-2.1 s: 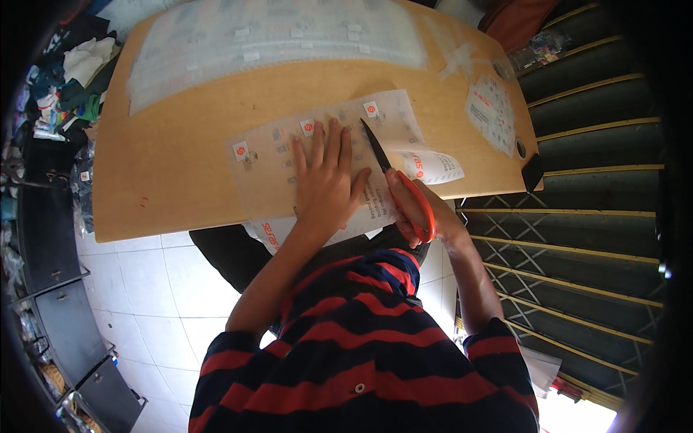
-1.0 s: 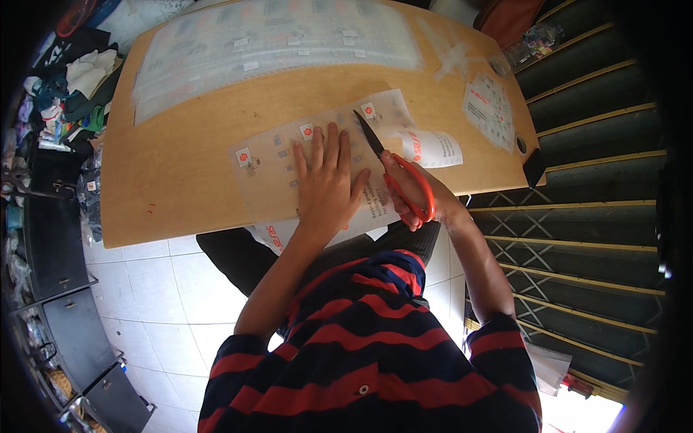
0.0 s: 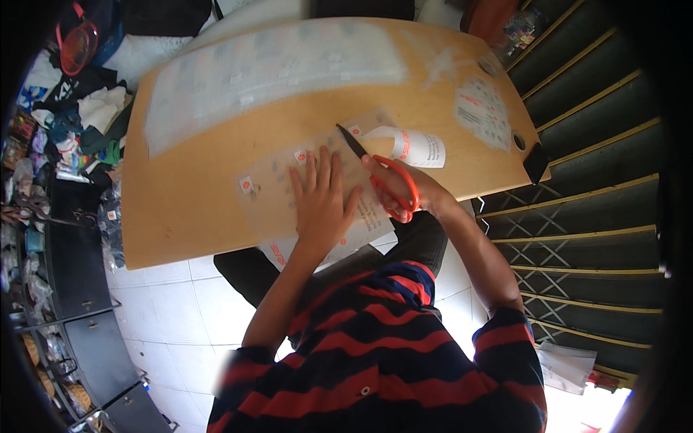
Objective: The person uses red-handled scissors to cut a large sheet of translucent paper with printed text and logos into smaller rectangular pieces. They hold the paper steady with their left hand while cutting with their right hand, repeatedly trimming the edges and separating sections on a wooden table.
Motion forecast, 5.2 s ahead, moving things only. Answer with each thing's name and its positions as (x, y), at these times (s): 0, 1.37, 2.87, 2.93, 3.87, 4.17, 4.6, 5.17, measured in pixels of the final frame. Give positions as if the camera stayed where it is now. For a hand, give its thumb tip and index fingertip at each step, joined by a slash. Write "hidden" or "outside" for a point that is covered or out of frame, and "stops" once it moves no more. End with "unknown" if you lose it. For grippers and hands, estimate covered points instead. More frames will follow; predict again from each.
red-handled scissors: (379, 171) (436, 255) (430, 247) (430, 247) (427, 248) (425, 242) (426, 237) (423, 226)
translucent printed sheet: (323, 193) (274, 187) stops
translucent printed paper strip: hidden (392, 159) (399, 176) (398, 176) (399, 175) (398, 180) stops
left hand: (356, 191)/(333, 156) (398, 195)/(387, 189) (380, 212)/(398, 200) (376, 212)/(399, 200) (378, 210)/(398, 199) (378, 212)/(398, 203) (381, 213)/(398, 204) (385, 216)/(396, 211)
right hand: (362, 156)/(388, 198) (443, 268)/(418, 270) (432, 243)/(422, 277) (432, 243)/(422, 277) (428, 245)/(422, 282) (426, 239)/(420, 278) (426, 231)/(418, 270) (424, 219)/(418, 260)

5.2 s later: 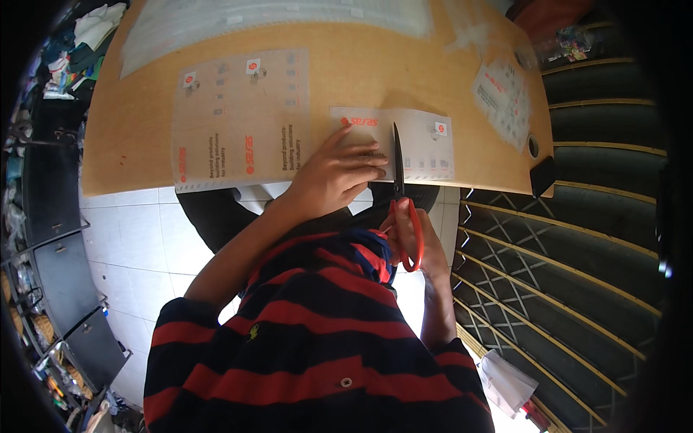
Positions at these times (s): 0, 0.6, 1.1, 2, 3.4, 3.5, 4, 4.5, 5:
red-handled scissors: (403, 201) (403, 188) (400, 179) (442, 242) (370, 267) (367, 266) (383, 257) (397, 244) (388, 230)
translucent printed sheet: (241, 120) (241, 120) (241, 120) (241, 120) (235, 122) (235, 126) (339, 105) stops
translucent printed paper strip: (391, 144) (392, 143) (391, 142) (409, 149) hidden hidden hidden hidden hidden
left hand: (362, 178)/(376, 177) (362, 178)/(376, 176) (356, 175)/(371, 172) (387, 174)/(406, 161) (250, 135)/(243, 101) (234, 143)/(225, 110) (350, 148)/(351, 110) (342, 182)/(348, 164) (347, 179)/(350, 169)
right hand: (406, 195)/(387, 237) (404, 181)/(390, 227) (397, 169)/(391, 217) (455, 255)/(411, 266) (360, 276)/(358, 265) (357, 275)/(355, 261) (376, 273)/(374, 272) (403, 258)/(379, 263) (397, 237)/(375, 258)

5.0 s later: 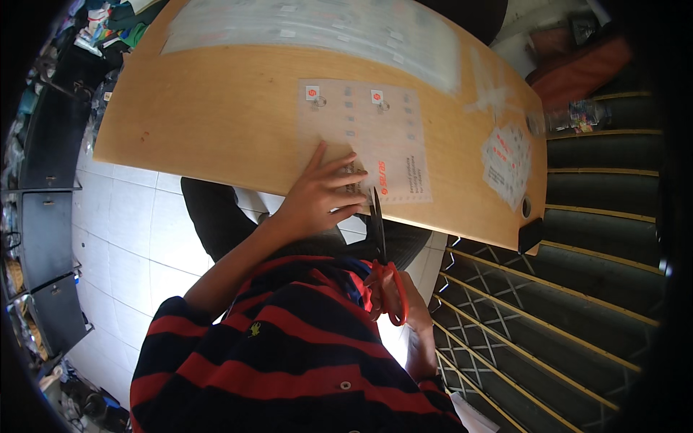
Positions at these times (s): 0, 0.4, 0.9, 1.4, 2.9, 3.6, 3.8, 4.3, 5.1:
red-handled scissors: (384, 263) (382, 256) (380, 248) (379, 237) (381, 222) (376, 226) (377, 222) (382, 233) (388, 203)
translucent printed sheet: (363, 142) (363, 141) (364, 141) (367, 141) (367, 153) (380, 149) (361, 139) (356, 146) (359, 164)
left hand: (356, 210)/(361, 202) (359, 210)/(363, 203) (360, 208)/(362, 201) (360, 210)/(362, 203) (359, 218)/(360, 214) (351, 233)/(348, 226) (368, 134)/(362, 119) (359, 95)/(348, 66) (361, 104)/(355, 97)
right hand: (393, 271)/(366, 287) (377, 262)/(365, 287) (379, 246)/(363, 278) (378, 235)/(363, 269) (382, 214)/(366, 255) (374, 223)/(360, 258) (373, 220)/(358, 252) (388, 228)/(372, 269) (390, 184)/(381, 241)

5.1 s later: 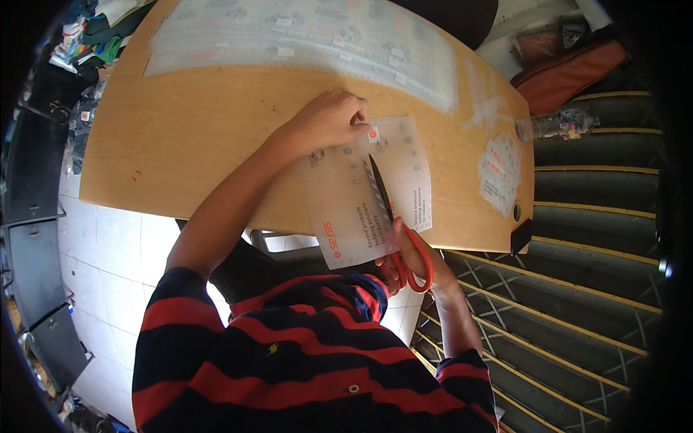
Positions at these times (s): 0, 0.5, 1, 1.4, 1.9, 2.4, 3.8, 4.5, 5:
red-handled scissors: (397, 229) (394, 228) (395, 224) (395, 220) (398, 213) (396, 210) (403, 188) (397, 180) (395, 182)
left hand: (365, 128)/(357, 120) (360, 125)/(355, 123) (360, 134)/(357, 128) (360, 135)/(357, 128) (356, 133)/(358, 128) (353, 134)/(362, 124) (351, 145)/(371, 131) (351, 145)/(371, 133) (346, 143)/(367, 130)
right hand: (400, 214)/(391, 264) (392, 218)/(389, 268) (398, 209)/(393, 262) (392, 209)/(389, 258) (400, 193)/(378, 246) (398, 193)/(381, 247) (398, 174)/(394, 218) (394, 163)/(404, 212) (396, 173)/(409, 220)

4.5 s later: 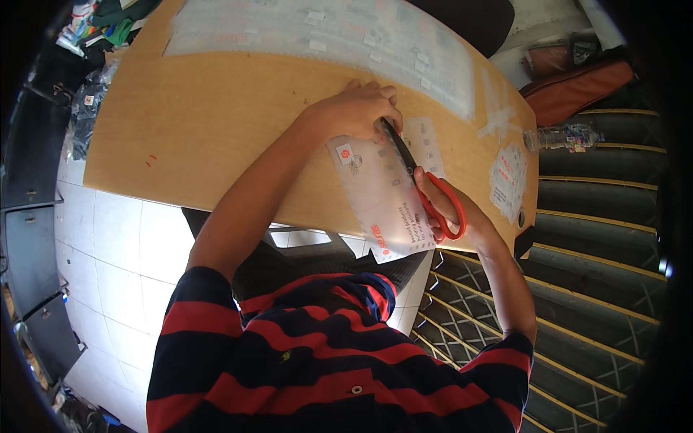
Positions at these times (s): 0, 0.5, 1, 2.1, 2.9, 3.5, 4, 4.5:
red-handled scissors: (420, 181) (418, 183) (446, 262) (377, 293) (377, 280) stops
translucent printed sheet: (388, 187) (387, 186) (366, 189) (366, 193) (376, 207) (377, 206) (376, 205) (373, 210)
left hand: (375, 143)/(394, 133) (369, 141)/(391, 130) (365, 131)/(367, 120) (317, 168)/(312, 161) (324, 179)/(324, 175) stops
right hand: (420, 164)/(424, 213) (422, 174)/(429, 221) (465, 271)/(417, 293) (385, 297)/(360, 314) (380, 282)/(361, 305) (384, 283)/(369, 309) (380, 283)/(376, 320) (384, 283)/(369, 310)

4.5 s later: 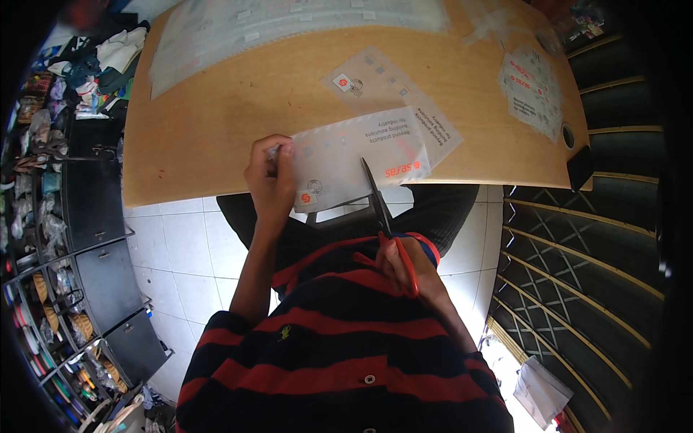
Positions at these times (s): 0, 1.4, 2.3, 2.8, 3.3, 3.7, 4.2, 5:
red-handled scissors: (390, 233) (377, 223) (388, 232) (397, 226) (404, 208) (405, 198) (408, 189) (402, 171)
translucent printed sheet: (353, 159) (353, 159) (353, 184) (364, 178) (379, 168) (378, 160) (375, 162) (341, 161)
left hand: (288, 147)/(287, 144) (327, 162)/(321, 152) (346, 176)/(336, 177) (364, 167)/(354, 163) (378, 158)/(370, 157) (380, 152)/(371, 150) (382, 150)/(374, 147) (373, 142)/(364, 136)
right hand: (388, 237)/(386, 271) (372, 242)/(372, 252) (382, 255)/(380, 257) (398, 247)/(387, 247) (403, 223)/(384, 226) (405, 211)/(392, 220) (415, 198)/(399, 220) (402, 170)/(393, 211)

